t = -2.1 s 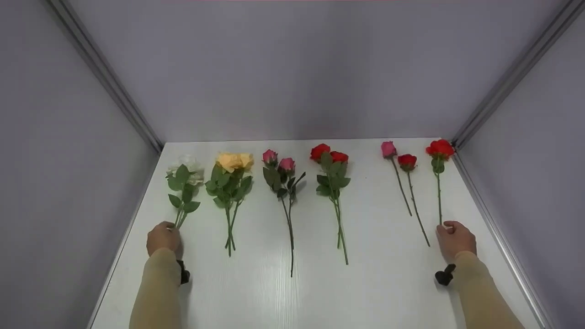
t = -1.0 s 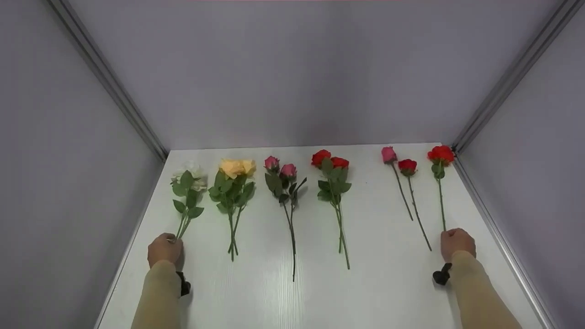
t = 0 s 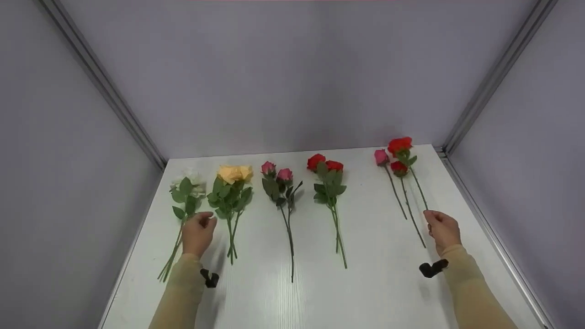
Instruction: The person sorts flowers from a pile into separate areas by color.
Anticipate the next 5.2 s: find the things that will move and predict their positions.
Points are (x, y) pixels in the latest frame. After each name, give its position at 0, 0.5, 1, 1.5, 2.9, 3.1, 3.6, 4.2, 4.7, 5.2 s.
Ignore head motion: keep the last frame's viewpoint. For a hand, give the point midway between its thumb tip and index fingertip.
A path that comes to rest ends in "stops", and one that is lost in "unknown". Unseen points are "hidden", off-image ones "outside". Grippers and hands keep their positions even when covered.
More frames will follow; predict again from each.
large red rose with leaves: (415, 178) (356, 172) (312, 188) (306, 193) (329, 201) (327, 202) (323, 209) (331, 202) (334, 206) (335, 206)
left hand: (212, 217) (277, 215) (315, 217) (325, 223) (331, 236) (329, 239) (328, 240) (336, 237) stops
right hand: (423, 213) (375, 221) (343, 238) (334, 245) (423, 231) (421, 233) (418, 236) stops

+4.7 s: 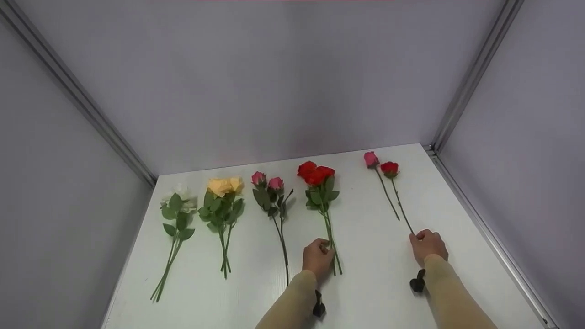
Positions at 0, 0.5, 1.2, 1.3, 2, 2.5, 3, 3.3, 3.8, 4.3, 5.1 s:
small leafless red rose: (399, 204) (400, 203) (400, 202) (400, 202) (345, 194) (322, 208) (323, 211) (322, 212) (325, 214) stops
left hand: (330, 247) (329, 248) (320, 247) (319, 247) (339, 232) (338, 237) (332, 236) (328, 237) (328, 241) stops
right hand: (413, 238) (415, 238) (404, 226) (403, 224) (357, 236) (336, 251) (360, 245) (386, 230) (396, 222) stops

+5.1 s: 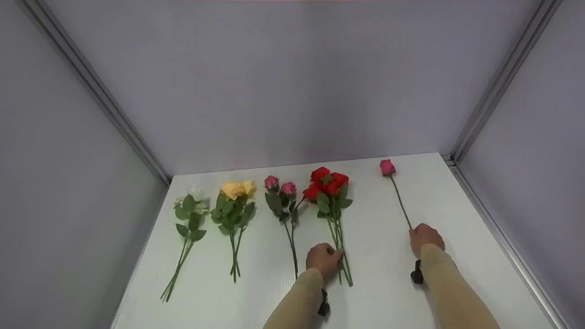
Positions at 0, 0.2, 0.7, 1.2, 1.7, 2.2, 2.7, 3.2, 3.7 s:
leafless pink rose: (399, 193) (399, 194) (399, 204) (396, 215) (342, 210) (309, 216) (285, 226) (291, 228) (291, 229)
left hand: (337, 254) (337, 254) (331, 252) (328, 246) (342, 244) (323, 253) (295, 253) stops
right hand: (412, 233) (412, 234) (409, 245) (397, 251) (353, 263) (325, 275) (298, 272) (297, 276) (296, 277)

